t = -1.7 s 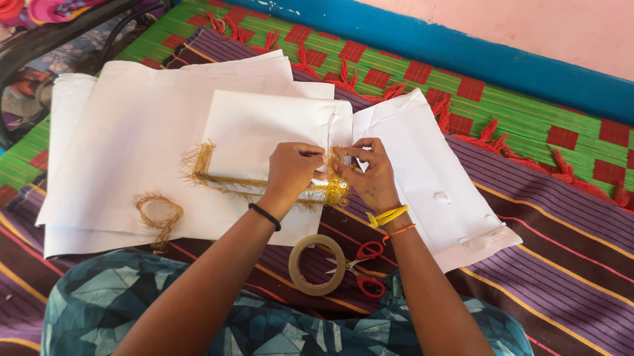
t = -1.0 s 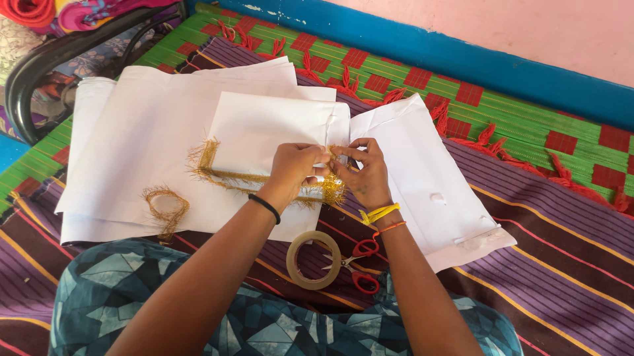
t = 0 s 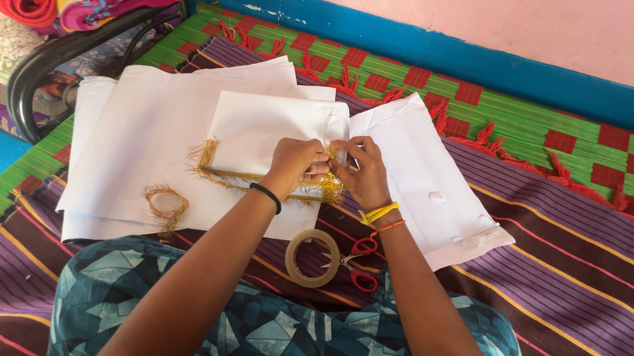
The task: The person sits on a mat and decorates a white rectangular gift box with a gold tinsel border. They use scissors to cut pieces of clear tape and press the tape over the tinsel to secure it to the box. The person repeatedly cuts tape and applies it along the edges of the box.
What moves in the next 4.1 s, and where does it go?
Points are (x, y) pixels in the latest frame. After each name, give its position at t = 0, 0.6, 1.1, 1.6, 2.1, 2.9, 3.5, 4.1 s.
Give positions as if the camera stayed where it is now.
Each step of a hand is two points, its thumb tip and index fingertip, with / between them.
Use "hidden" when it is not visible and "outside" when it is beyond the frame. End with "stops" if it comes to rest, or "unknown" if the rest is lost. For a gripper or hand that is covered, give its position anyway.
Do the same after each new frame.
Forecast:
white gift box with gold tinsel border: (277, 143) (277, 143) (277, 143) (276, 144) (269, 143) (255, 142) (248, 140) (248, 140)
left hand: (319, 143)/(323, 153) (315, 145)/(321, 155) (324, 170)/(323, 147) (328, 184)/(321, 155) (319, 185)/(315, 153) (319, 183)/(313, 150) (320, 181)/(315, 151) (285, 231)/(287, 208)
right hand: (331, 166)/(334, 144) (331, 169)/(329, 150) (331, 167)/(328, 150) (331, 168)/(325, 149) (327, 150)/(324, 140) (343, 124)/(367, 114) (350, 123)/(378, 119) (357, 214)/(362, 212)

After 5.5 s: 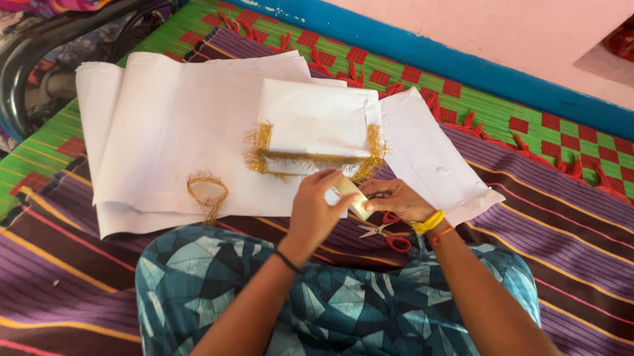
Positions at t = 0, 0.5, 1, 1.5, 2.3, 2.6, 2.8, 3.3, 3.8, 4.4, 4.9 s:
roll of clear tape: (351, 197) (343, 119) (305, 73) (293, 82) (301, 95) (297, 101) (285, 98) (302, 103) (302, 101) (293, 106) (301, 94)
left hand: (355, 195)/(340, 172) (354, 130)/(346, 106) (325, 112)/(289, 72) (299, 104)/(288, 82) (307, 118)/(295, 81) (299, 107)/(284, 71) (281, 97)/(269, 69) (301, 112)/(288, 74) (302, 111)/(293, 86) (283, 98)/(279, 81) (305, 117)/(297, 89)
right hand: (366, 208)/(356, 199) (369, 145)/(359, 130) (334, 59)/(321, 71) (313, 57)/(300, 67) (321, 76)/(310, 79) (314, 89)/(300, 93) (295, 131)/(289, 116) (317, 88)/(304, 94) (316, 85)/(303, 88) (304, 135)/(297, 120) (320, 87)/(309, 89)

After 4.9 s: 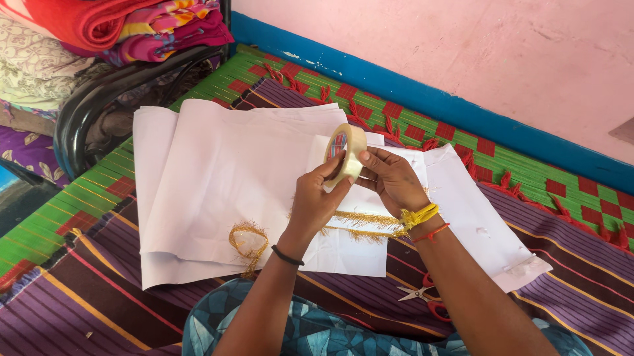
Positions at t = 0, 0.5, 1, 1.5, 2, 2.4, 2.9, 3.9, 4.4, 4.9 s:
roll of clear tape: (345, 156) (347, 161) (359, 161) (337, 165) (333, 163) (345, 164) (352, 171) (330, 163) (357, 156) (351, 172)
left hand: (351, 180)/(343, 152) (349, 175)/(345, 148) (361, 183)/(356, 165) (341, 170)/(338, 150) (339, 179)/(330, 142) (351, 177)/(346, 157) (352, 195)/(357, 165) (324, 161)/(326, 147) (356, 184)/(345, 167) (354, 176)/(351, 169)
right hand: (366, 153)/(353, 151) (365, 157)/(352, 150) (382, 141)/(365, 144) (345, 195)/(337, 180) (349, 181)/(344, 172) (369, 155)/(357, 159) (380, 145)/(368, 152) (341, 197)/(340, 182) (381, 153)/(371, 154) (371, 160)/(354, 160)

